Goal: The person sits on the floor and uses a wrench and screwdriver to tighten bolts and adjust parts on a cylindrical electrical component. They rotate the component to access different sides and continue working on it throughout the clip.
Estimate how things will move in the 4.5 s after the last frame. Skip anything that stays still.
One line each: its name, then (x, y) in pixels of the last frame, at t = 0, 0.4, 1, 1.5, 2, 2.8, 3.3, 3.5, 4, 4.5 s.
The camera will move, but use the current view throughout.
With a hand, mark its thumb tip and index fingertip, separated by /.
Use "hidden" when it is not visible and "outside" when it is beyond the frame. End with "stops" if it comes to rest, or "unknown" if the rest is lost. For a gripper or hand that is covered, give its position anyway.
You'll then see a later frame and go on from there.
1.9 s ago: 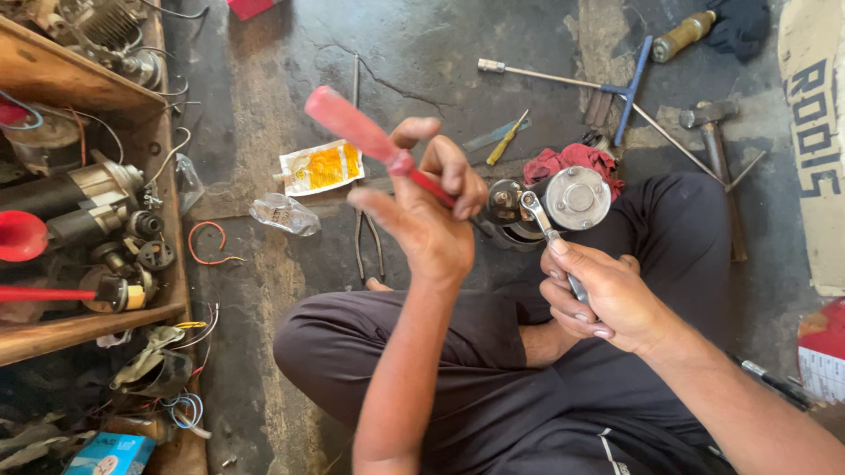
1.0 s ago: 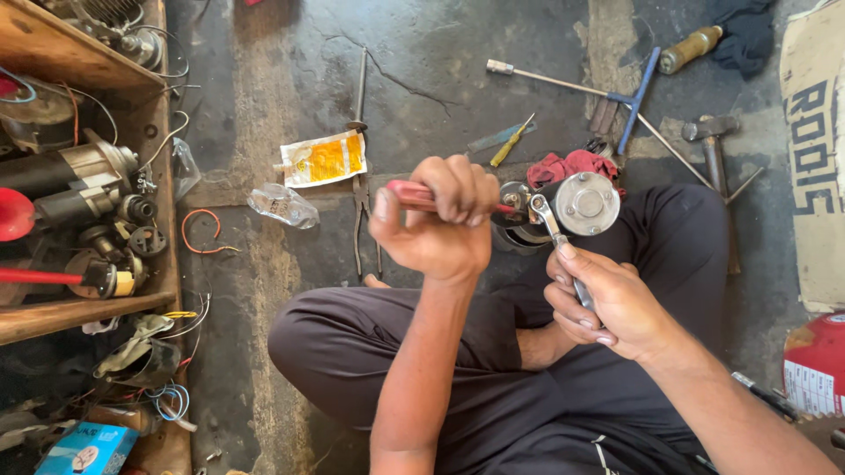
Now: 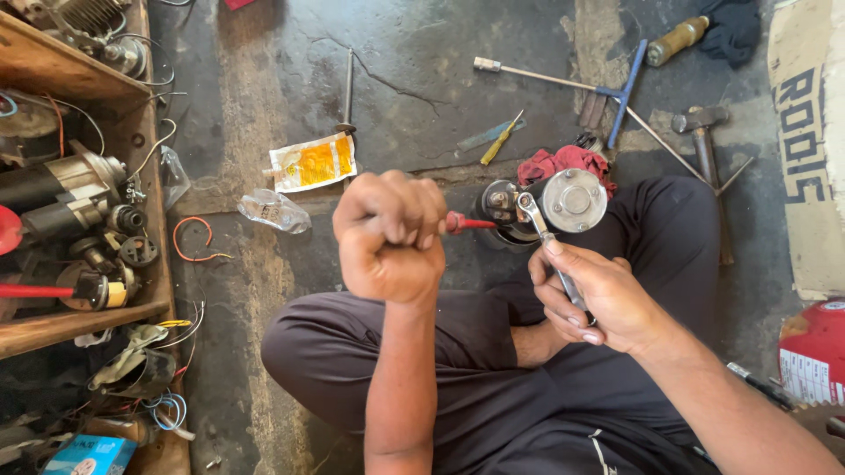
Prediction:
red-handled screwdriver: (442, 222) (438, 222) (498, 204) (435, 215) (423, 215) (436, 222) (436, 221) (441, 215) (451, 213) (433, 209)
silver ring wrench: (557, 259) (559, 258) (556, 254) (557, 256) (553, 256) (554, 255) (553, 256) (557, 258) (570, 247) (558, 247)
left hand: (385, 218)/(391, 232) (355, 238)/(365, 243) (493, 198)/(460, 143) (332, 215)/(386, 195) (330, 200)/(374, 197) (379, 207)/(413, 216) (384, 234)/(413, 232) (387, 223)/(415, 228) (422, 211)/(444, 225) (391, 206)/(413, 220)
right hand: (556, 242)/(543, 283) (558, 241)/(543, 283) (558, 237)/(543, 280) (556, 239)/(542, 280) (555, 239)/(541, 280) (557, 238)/(542, 280) (560, 235)/(538, 281) (566, 228)/(540, 276) (561, 224)/(540, 262) (559, 226)/(538, 267)

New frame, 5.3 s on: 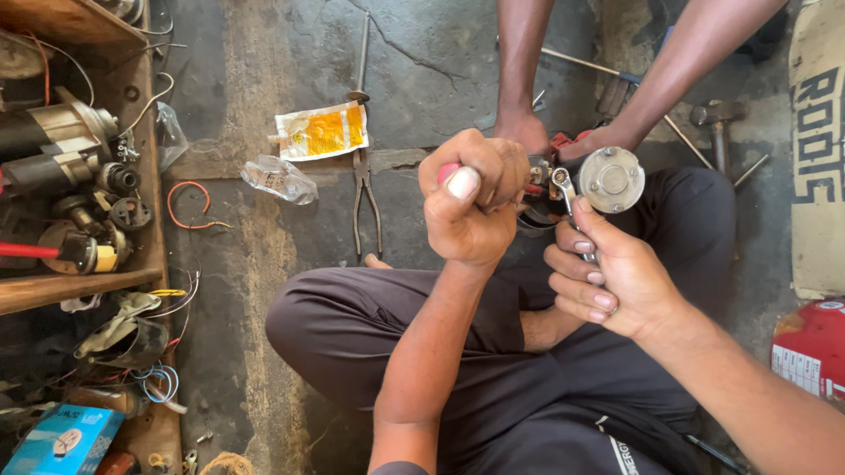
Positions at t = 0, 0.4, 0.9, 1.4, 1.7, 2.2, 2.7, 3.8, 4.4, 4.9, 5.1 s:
red-handled screwdriver: (488, 182) (491, 184) (522, 190) (430, 178) (505, 191) (500, 200) (501, 201) (541, 253) (496, 198) (789, 273) (809, 248)
silver ring wrench: (581, 231) (589, 236) (578, 235) (580, 239) (586, 233) (585, 244) (579, 250) (593, 296) (560, 311) (565, 287) (565, 287)
left hand: (461, 178)/(477, 197) (462, 176)/(478, 195) (533, 182)/(544, 184) (500, 166)/(477, 167) (559, 204)/(572, 156) (542, 203)/(560, 166) (537, 198)/(558, 161) (589, 273)/(585, 232) (558, 194)/(551, 154) (560, 240)/(562, 132) (580, 228)/(565, 169)
right hand: (583, 197)/(591, 251) (587, 201)/(581, 243) (586, 207)/(583, 249) (594, 203)/(594, 245) (597, 200)/(598, 244) (593, 207)/(592, 250) (591, 208)/(582, 252) (586, 322)/(577, 305) (568, 324)/(562, 298) (713, 292)/(714, 269) (829, 279)/(782, 255)

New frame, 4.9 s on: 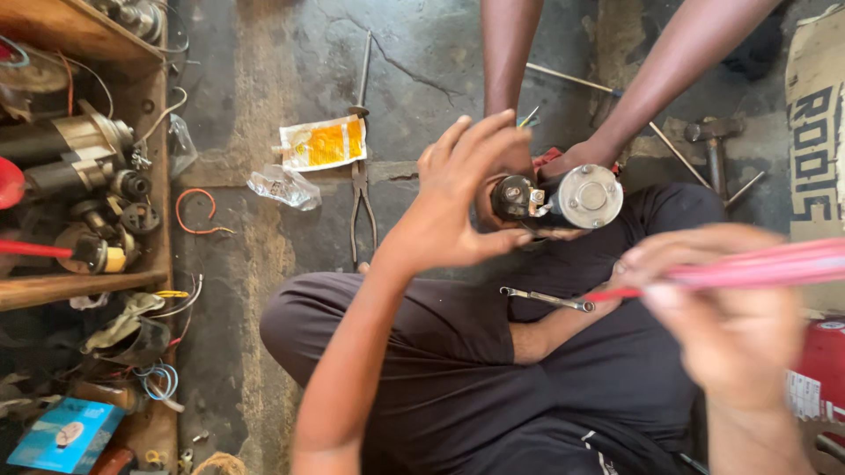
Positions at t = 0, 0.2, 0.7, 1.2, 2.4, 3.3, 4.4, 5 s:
red-handled screwdriver: (720, 274) (727, 249) (602, 173) (601, 169) (619, 175) (617, 205) (558, 193) (576, 200)
cylindrical starter motor: (564, 201) (557, 195) (555, 188) (551, 184) (559, 183) (562, 184) (559, 178) (557, 186)
left hand: (522, 241)/(522, 137) (547, 232)/(534, 175) (537, 221)/(533, 175) (535, 214)/(532, 165) (532, 212)/(531, 170) stops
right hand: (651, 291)/(655, 271) (739, 277)/(708, 256) (689, 189)/(637, 180) (702, 159)/(633, 156) (695, 171)/(676, 185) (674, 194)/(648, 212) (558, 239)/(623, 245) (658, 227)/(616, 246)

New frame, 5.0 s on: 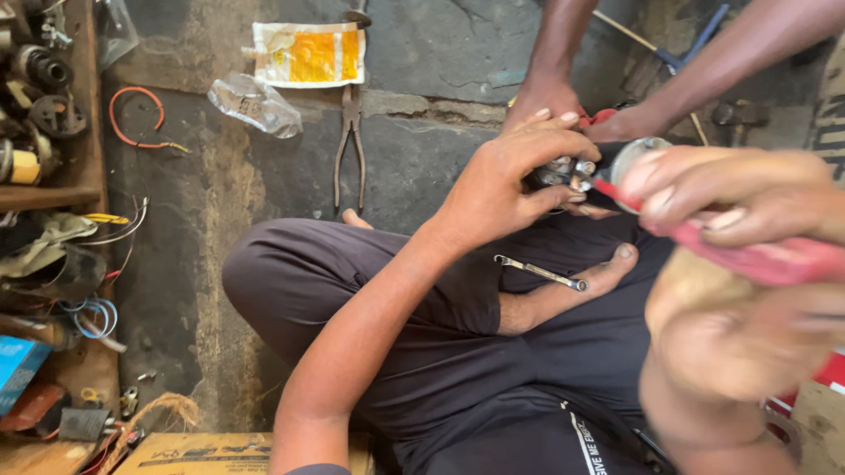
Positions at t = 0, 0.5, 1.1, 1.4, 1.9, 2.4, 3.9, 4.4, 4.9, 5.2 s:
red-handled screwdriver: (700, 237) (661, 219) (691, 230) (705, 268) (820, 277) (643, 182) (558, 204) (605, 235) (622, 322) (595, 322)
silver ring wrench: (540, 272) (540, 272) (540, 272) (540, 272) (540, 272) (542, 269) (573, 291) (567, 292) (584, 306) (569, 307)
left hand: (571, 197)/(590, 150) (574, 198)/(594, 148) (563, 199)/(585, 155) (603, 238)/(618, 140) (762, 309)/outside (698, 199)/(658, 189) (601, 247)/(554, 224) (670, 292)/(592, 252) (672, 411)/(640, 356) (605, 457)/(601, 405)
right hand: outside/(734, 302) (686, 280)/(718, 281) (838, 275)/(722, 288) (779, 302)/(715, 281) outside (560, 300)/(565, 273) (595, 313)/(595, 297) (591, 312)/(593, 298) (585, 317)/(589, 303) (581, 315)/(586, 306)

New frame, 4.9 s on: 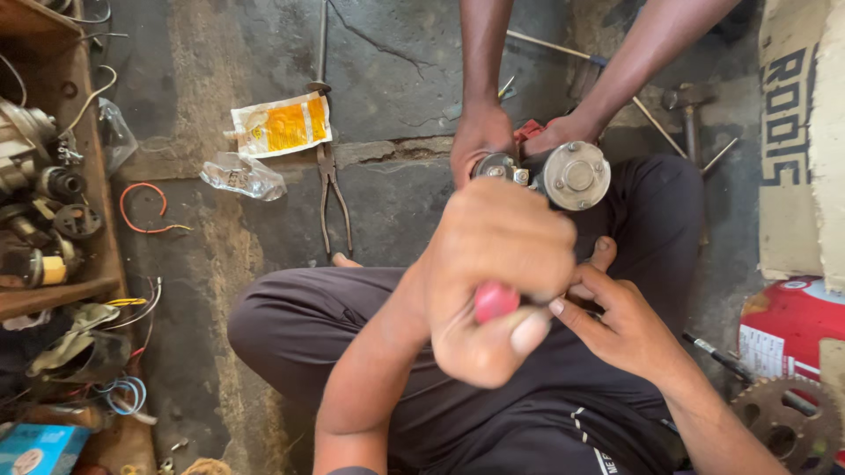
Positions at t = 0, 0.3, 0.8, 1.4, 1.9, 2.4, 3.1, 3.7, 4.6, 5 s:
red-handled screwdriver: (496, 270) (508, 287) (505, 286) (515, 283) (513, 285) (509, 289) (488, 291) (492, 304) (496, 291) (534, 314)
silver ring wrench: (565, 301) (553, 303) (545, 300) (541, 303) (584, 267) (562, 225) (560, 231) (552, 242) (545, 241) (557, 245)
left hand: (539, 330)/(522, 298) (536, 402)/(526, 358) (531, 385)/(516, 358) (543, 378)/(531, 349) (548, 384)/(529, 348) (532, 390)/(528, 361) (505, 393)/(498, 360) (509, 399)/(501, 366) (513, 390)/(519, 354) (559, 403)/(551, 374)
right hand: (558, 307)/(560, 293) (552, 305)/(556, 297) (549, 304)/(553, 296) (544, 307)/(549, 301) (592, 279)/(584, 261) (574, 232)/(569, 227) (558, 200)/(572, 254) (556, 218)/(562, 266) (556, 220)/(551, 267) (557, 219)/(554, 267)

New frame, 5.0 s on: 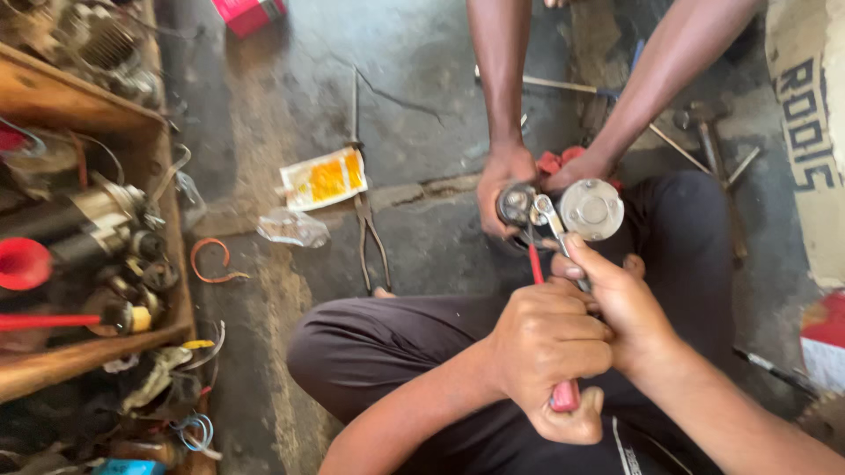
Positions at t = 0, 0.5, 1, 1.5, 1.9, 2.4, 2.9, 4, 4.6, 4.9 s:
red-handled screwdriver: (547, 314) (458, 218) (486, 215) (486, 223) (469, 222) (506, 237) (502, 251) (408, 214) stops
silver ring wrench: (568, 253) (570, 254) (560, 248) (564, 261) (607, 353) (590, 332) stops
cylindrical starter motor: (566, 211) (566, 211) (560, 208) (557, 211) (573, 204) (574, 205) (566, 206) (566, 214) (591, 186) (545, 226)
left hand: (579, 396)/(568, 368) (515, 244)/(503, 167) (531, 216)/(529, 190) (535, 235)/(531, 185) (513, 230)/(502, 176) (544, 232)/(528, 185) (558, 254)/(528, 218) (550, 254)/(528, 192) (588, 220)/(571, 174) (563, 228)/(564, 174)
right hand: (566, 230)/(569, 274) (566, 229)/(564, 268) (564, 227)/(573, 275) (565, 252)/(586, 291) (608, 362)/(608, 345) (597, 217)/(615, 180) (603, 189)/(589, 161) (541, 261)/(537, 245) (709, 229)/(702, 228) (661, 254)/(661, 247)

